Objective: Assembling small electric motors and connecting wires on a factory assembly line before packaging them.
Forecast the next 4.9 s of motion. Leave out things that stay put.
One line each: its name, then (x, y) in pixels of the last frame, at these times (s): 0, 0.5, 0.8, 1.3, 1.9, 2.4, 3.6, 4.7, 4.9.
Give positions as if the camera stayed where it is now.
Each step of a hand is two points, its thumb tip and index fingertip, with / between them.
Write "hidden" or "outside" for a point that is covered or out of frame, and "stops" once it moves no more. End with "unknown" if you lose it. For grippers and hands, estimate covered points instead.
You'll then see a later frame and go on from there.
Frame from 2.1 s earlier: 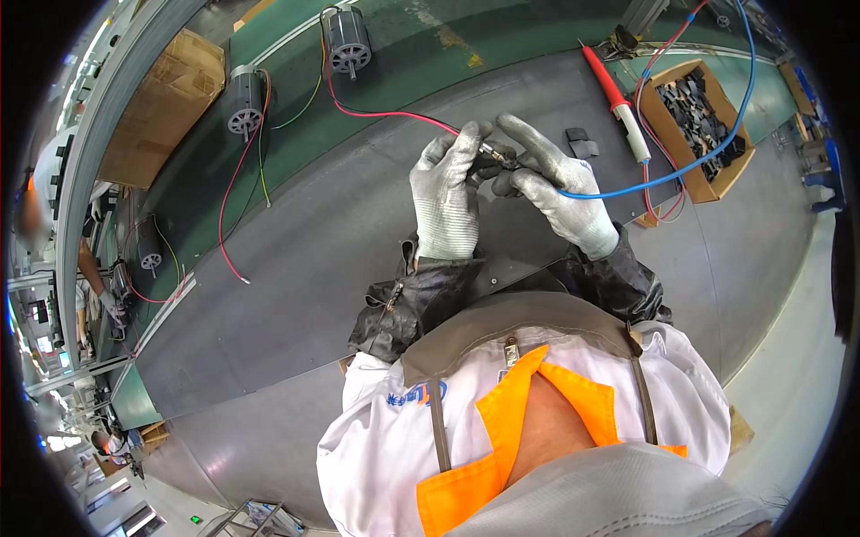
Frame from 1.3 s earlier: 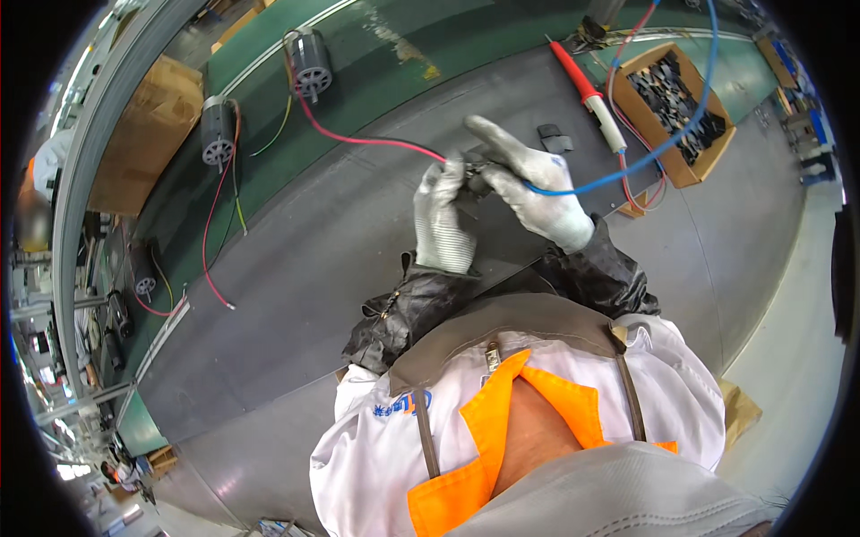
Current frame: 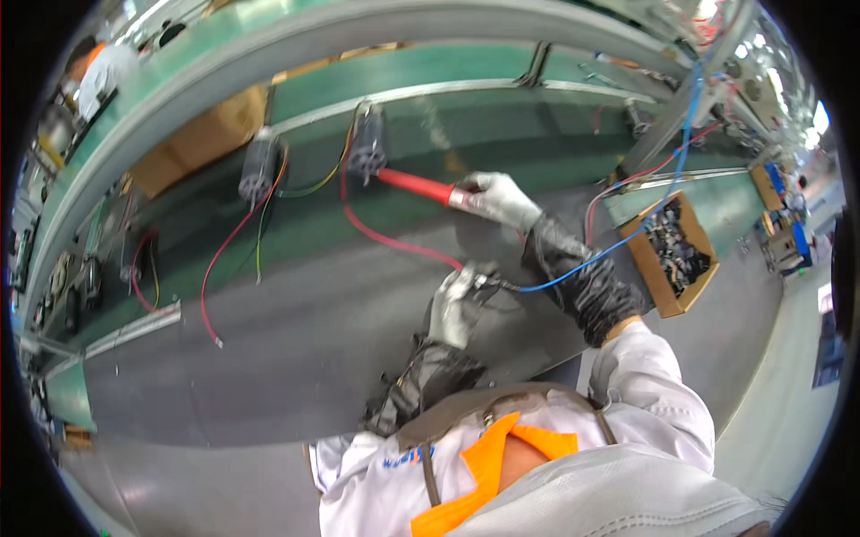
red and white test probe: (441, 193) (605, 232) (596, 236) stops
blue test cable with clips: (625, 242) (627, 257) (670, 270) hidden hidden hidden (648, 201) stops
red motor lead wire: (376, 238) (370, 231) (368, 221) (209, 247) stops
left hand: (466, 268)/(486, 266) (460, 267)/(481, 271) (452, 270)/(460, 277) (269, 358)/(251, 349) (281, 386)/(273, 379) (273, 385)/(263, 378) (438, 260)/(443, 243) (446, 260)/(450, 246) (446, 262)/(450, 248)
right hand: (459, 198)/(463, 191) (611, 257)/(613, 232) (519, 333)/(495, 311) (475, 311)/(465, 289) (434, 300)/(421, 286) (423, 307)/(412, 294) (452, 239)/(436, 219) stops

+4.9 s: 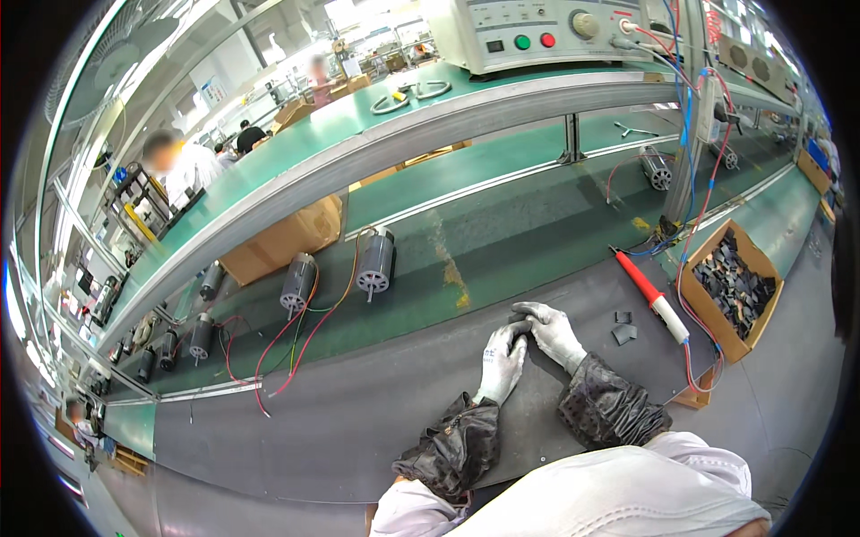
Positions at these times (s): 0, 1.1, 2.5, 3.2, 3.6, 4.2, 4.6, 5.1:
small cardboard box of work clothes: (454, 516) (454, 516) (454, 516) outside outside outside outside (272, 497)
left hand: (524, 338)/(527, 325) (529, 326)/(527, 315) outside outside outside outside outside (243, 504)/(254, 498)
right hand: (529, 321)/(515, 308) (539, 311)/(525, 299) (556, 277)/(545, 268) (556, 279)/(546, 270) (559, 277)/(550, 268) (545, 288)/(535, 278) (532, 303)/(521, 292) (532, 306)/(521, 294)

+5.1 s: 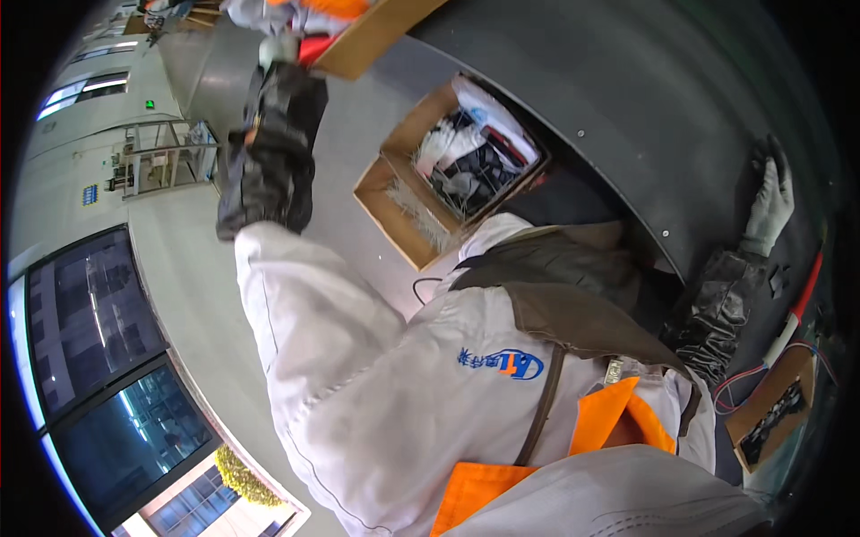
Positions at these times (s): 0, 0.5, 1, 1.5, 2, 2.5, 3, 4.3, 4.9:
pair of white work gloves: (450, 145) (450, 145) (450, 145) (461, 148) (440, 151) (427, 161) (439, 153) (378, 186) (378, 186)
grey cloth scrap: hidden hidden hidden hidden hidden (472, 188) hidden hidden (454, 182)
left hand: (286, 26)/(307, 24) (334, 59)/(344, 52) (465, 176)/(450, 166) (470, 168)/(461, 160) (455, 167)/(450, 167) (448, 177)/(450, 176) (443, 184)/(445, 180) (491, 200)/(494, 192) (435, 200)/(435, 199)
right hand: (770, 159)/(772, 140) (783, 175)/(782, 157) (796, 190)/(796, 174) (808, 207)/(810, 192) (805, 200)/(807, 185) (804, 201)/(806, 185) (791, 179)/(791, 163) (796, 190)/(798, 175) (787, 174)/(786, 160)

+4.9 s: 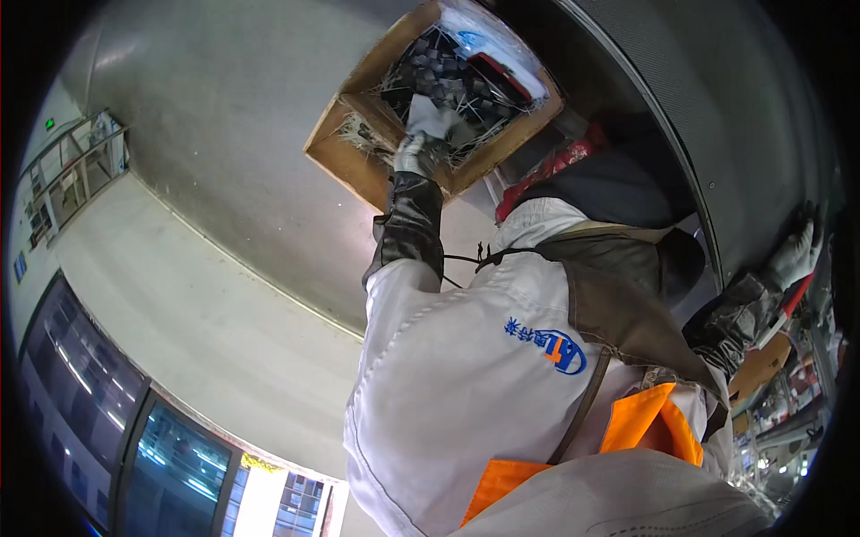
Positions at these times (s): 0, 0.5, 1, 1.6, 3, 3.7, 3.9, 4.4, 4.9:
grey cloth scrap: (430, 118) (328, 174) (365, 142) (365, 142) hidden hidden hidden hidden hidden
white plastic bag with blue logo: (492, 48) (492, 48) (492, 48) (469, 35) (382, 135) (340, 193) (335, 202) (372, 158) (382, 150)
left hand: (409, 143)/(407, 141) (335, 178)/(322, 170) (438, 81)/(428, 72) (497, 46)/(468, 56) (362, 151)/(361, 136) (316, 210)/(319, 197) (327, 192)/(333, 182) (364, 164)/(347, 159) (386, 143)/(360, 136)
right hand: (809, 208)/(810, 193) (810, 217)/(813, 201) (810, 215)/(814, 198) (809, 225)/(813, 210) (808, 209)/(813, 195) (805, 207)/(808, 193) (810, 218)/(812, 205) (806, 207)/(810, 193) (808, 217)/(812, 202)

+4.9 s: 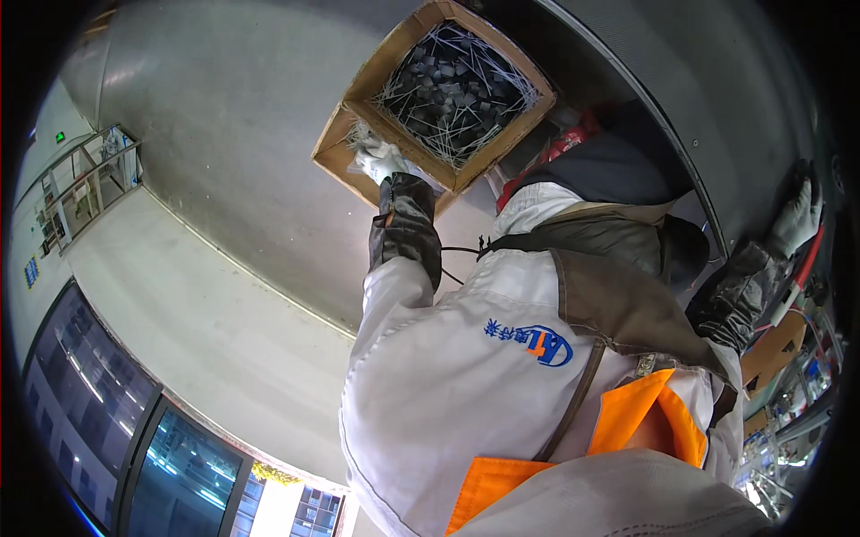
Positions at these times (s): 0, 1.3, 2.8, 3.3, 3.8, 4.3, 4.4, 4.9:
white plastic bag with blue logo: (380, 158) (373, 167) (427, 200) stops
grey electric motor with wires: hidden hidden hidden hidden hidden (801, 121) (805, 127) (807, 141)
left hand: (385, 152)/(360, 147) (411, 165)/(403, 168) (387, 147)/(381, 153) (624, 99)/(594, 105) (789, 120)/(800, 121) unknown
right hand: (807, 177)/(809, 161) (781, 164)/(788, 135) (436, 95)/(431, 90) unknown

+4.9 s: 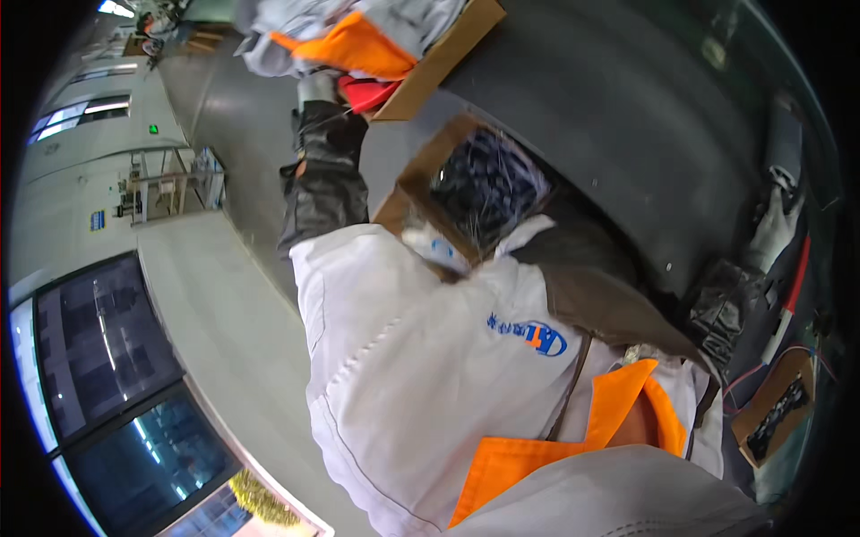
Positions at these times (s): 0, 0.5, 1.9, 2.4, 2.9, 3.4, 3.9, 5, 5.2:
small cardboard box of work clothes: (370, 40) (328, 245) (451, 187) (451, 187) (451, 187) (451, 187) hidden hidden hidden
grey electric motor with wires: (783, 145) (765, 112) (725, 150) (717, 197) (644, 161) (643, 187) (625, 166) (634, 187) (633, 187)
small black plastic cover: (771, 279) (771, 279) (771, 279) (771, 279) (771, 279) hidden hidden (695, 148) (695, 147)
left hand: (312, 86)/(314, 77) (371, 280)/(360, 264) (594, 155)/(604, 134) (630, 226)/(647, 206) (744, 123)/(728, 118) (707, 154)/(723, 146) (695, 94)/(694, 107) (690, 107)/(697, 117) (690, 108)/(695, 117)
right hand: (767, 170)/(786, 166) (765, 161)/(783, 150) (710, 222)/(745, 203) (689, 269)/(727, 251) (730, 317)/(742, 300) (754, 280)/(768, 260) (759, 288)/(769, 278) (717, 155)/(711, 146) (717, 157)/(712, 146)

